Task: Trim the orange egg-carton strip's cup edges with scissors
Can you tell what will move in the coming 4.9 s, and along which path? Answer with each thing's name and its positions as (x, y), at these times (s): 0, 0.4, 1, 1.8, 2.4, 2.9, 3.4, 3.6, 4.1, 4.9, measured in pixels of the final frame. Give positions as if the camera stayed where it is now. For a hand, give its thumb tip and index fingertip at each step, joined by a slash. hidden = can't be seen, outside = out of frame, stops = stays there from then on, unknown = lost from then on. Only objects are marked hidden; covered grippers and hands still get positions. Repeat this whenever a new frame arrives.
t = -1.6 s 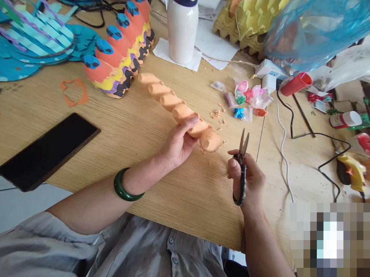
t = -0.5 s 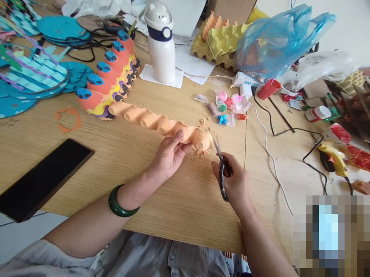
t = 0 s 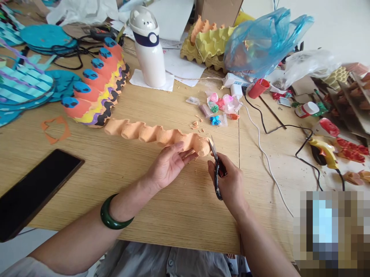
orange egg-carton strip: (157, 135) (160, 137) (159, 138) (155, 136) (158, 134) (170, 137) (169, 131) (154, 128) (152, 128) (172, 135)
black-handled scissors: (217, 166) (218, 165) (220, 166) (221, 163) (227, 162) stops
left hand: (185, 140)/(186, 138) (186, 142)/(189, 138) (189, 143)/(189, 138) (178, 133)/(178, 140) (192, 145)/(191, 149) (195, 146)/(195, 156) (194, 146)/(195, 148) (190, 143)/(186, 148) (191, 148)/(190, 136) (195, 149)/(203, 148)
right hand: (210, 162)/(210, 157) (210, 161)/(211, 156) (209, 159)/(211, 165) (209, 158)/(214, 154) (213, 158)/(219, 146) (213, 157)/(218, 148) (214, 157)/(217, 148) (214, 156)/(219, 147) (214, 156)/(218, 146) (211, 157)/(216, 148)

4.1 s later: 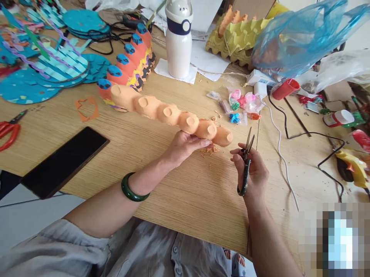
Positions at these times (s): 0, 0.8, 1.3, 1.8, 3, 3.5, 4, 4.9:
orange egg-carton strip: (176, 117) (194, 127) (205, 128) (190, 132) (174, 115) (179, 119) (180, 120) (183, 123)
black-handled scissors: (246, 161) (246, 162) (259, 158) (254, 159) (231, 173) (228, 174) stops
left hand: (213, 142)/(211, 131) (218, 144)/(223, 144) (216, 139)/(215, 144) (215, 142)/(215, 133) (198, 124)/(197, 128) (198, 127)/(195, 132) (198, 127)/(199, 133) (200, 129)/(200, 135)
right hand: (234, 153)/(238, 145) (232, 154)/(236, 146) (249, 149)/(247, 145) (251, 153)/(241, 144) (243, 166)/(215, 179) (234, 169)/(210, 180) (244, 173)/(212, 184) (241, 167)/(209, 183)

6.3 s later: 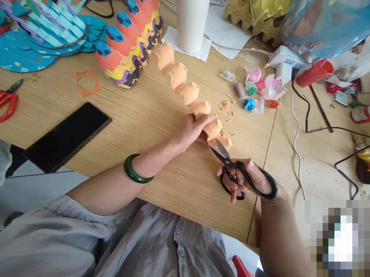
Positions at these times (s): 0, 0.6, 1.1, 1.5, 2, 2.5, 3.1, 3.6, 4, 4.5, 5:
left hand: (215, 116)/(211, 122) (218, 120)/(215, 127) (217, 121)/(215, 128) (217, 117)/(215, 124) (210, 109)/(208, 116) (210, 111)/(209, 117) (213, 113)/(213, 121) (214, 114)/(211, 121) (214, 114)/(211, 121) (218, 120)/(214, 127) (218, 118)/(214, 127)
right hand: (249, 161)/(218, 176) (240, 155)/(213, 179) (233, 160)/(213, 177) (233, 161)/(214, 175) (261, 163)/(225, 172) (257, 160)/(224, 175) (254, 153)/(222, 177) (252, 157)/(222, 176) (255, 157)/(218, 178) (241, 156)/(220, 179) (235, 165)/(219, 179)

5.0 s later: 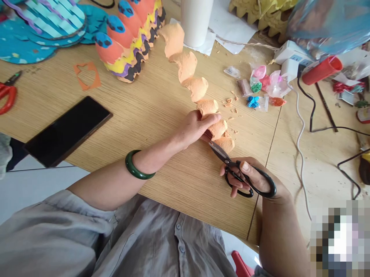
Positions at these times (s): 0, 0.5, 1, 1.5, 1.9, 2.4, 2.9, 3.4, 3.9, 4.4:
orange egg-carton strip: (201, 95) (201, 94) (197, 95) (191, 94) (188, 95) (180, 93) (178, 92) (180, 95) (182, 91) (183, 93)
black-handled scissors: (236, 168) (236, 168) (235, 167) (244, 161) (247, 160) (247, 164) (245, 163) (248, 158) (257, 159) (254, 158)
left hand: (222, 115)/(217, 124) (221, 116)/(217, 125) (219, 112)/(217, 120) (215, 109)/(214, 116) (213, 106)/(213, 112) (207, 100)/(202, 106) (205, 98)/(200, 104) (209, 94)/(203, 101) (214, 93)/(213, 94) (215, 93)/(209, 98)
right hand: (239, 163)/(221, 177) (240, 164)/(223, 179) (242, 164)/(221, 176) (257, 152)/(227, 166) (259, 149)/(229, 165) (254, 152)/(229, 169) (249, 152)/(225, 167) (261, 140)/(230, 163) (270, 135)/(246, 159) (258, 137)/(243, 157)

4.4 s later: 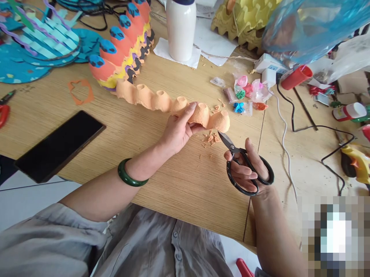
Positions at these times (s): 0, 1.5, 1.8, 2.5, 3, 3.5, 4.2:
orange egg-carton strip: (172, 104) (164, 102) (163, 101) (187, 111) (188, 109) (164, 100) (167, 106)
black-handled scissors: (240, 158) (231, 161) (233, 161) (237, 156) (241, 154) (232, 153) (230, 150)
left hand: (200, 102)/(196, 107) (194, 102)/(186, 110) (193, 100)/(188, 107) (217, 125)/(211, 128) (222, 132)/(217, 129) (201, 111)/(193, 114) (203, 115)/(193, 119)
right hand: (243, 139)/(230, 158) (225, 152)/(221, 166) (226, 152)/(222, 163) (218, 155)/(228, 145) (233, 145)/(230, 158) (222, 151)/(230, 143) (226, 147)/(230, 142)

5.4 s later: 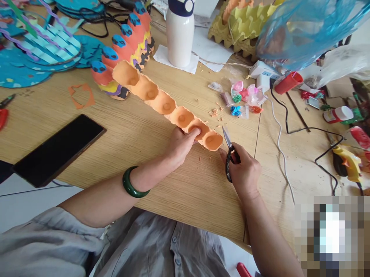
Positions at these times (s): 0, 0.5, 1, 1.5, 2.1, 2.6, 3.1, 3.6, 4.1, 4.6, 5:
orange egg-carton strip: (172, 110) (175, 109) (185, 114) (201, 120) (189, 115) (181, 100) (175, 103) (175, 103) (166, 100) (175, 102) (179, 106)
black-handled scissors: (230, 153) (239, 151) (234, 157) (244, 157) (249, 153) (248, 150) (225, 170) (216, 158) (200, 152) (218, 119) (229, 117)
left hand: (201, 129)/(194, 132) (206, 127)/(201, 127) (217, 137)/(212, 131) (217, 126)/(213, 132) (202, 127)/(210, 116) (203, 113)/(202, 113) (185, 92)/(196, 99) (187, 91)/(197, 100) (170, 72)/(189, 86) (183, 88)/(199, 100) (189, 100)/(204, 107)
right hand: (223, 148)/(228, 147) (227, 147)/(233, 143) (226, 154)/(226, 146) (241, 153)/(243, 145) (237, 150)/(241, 140) (237, 144)/(238, 140) (220, 170)/(220, 163) (198, 161)/(206, 164) (190, 150)/(189, 154) (209, 111)/(205, 117) (221, 109)/(215, 113)

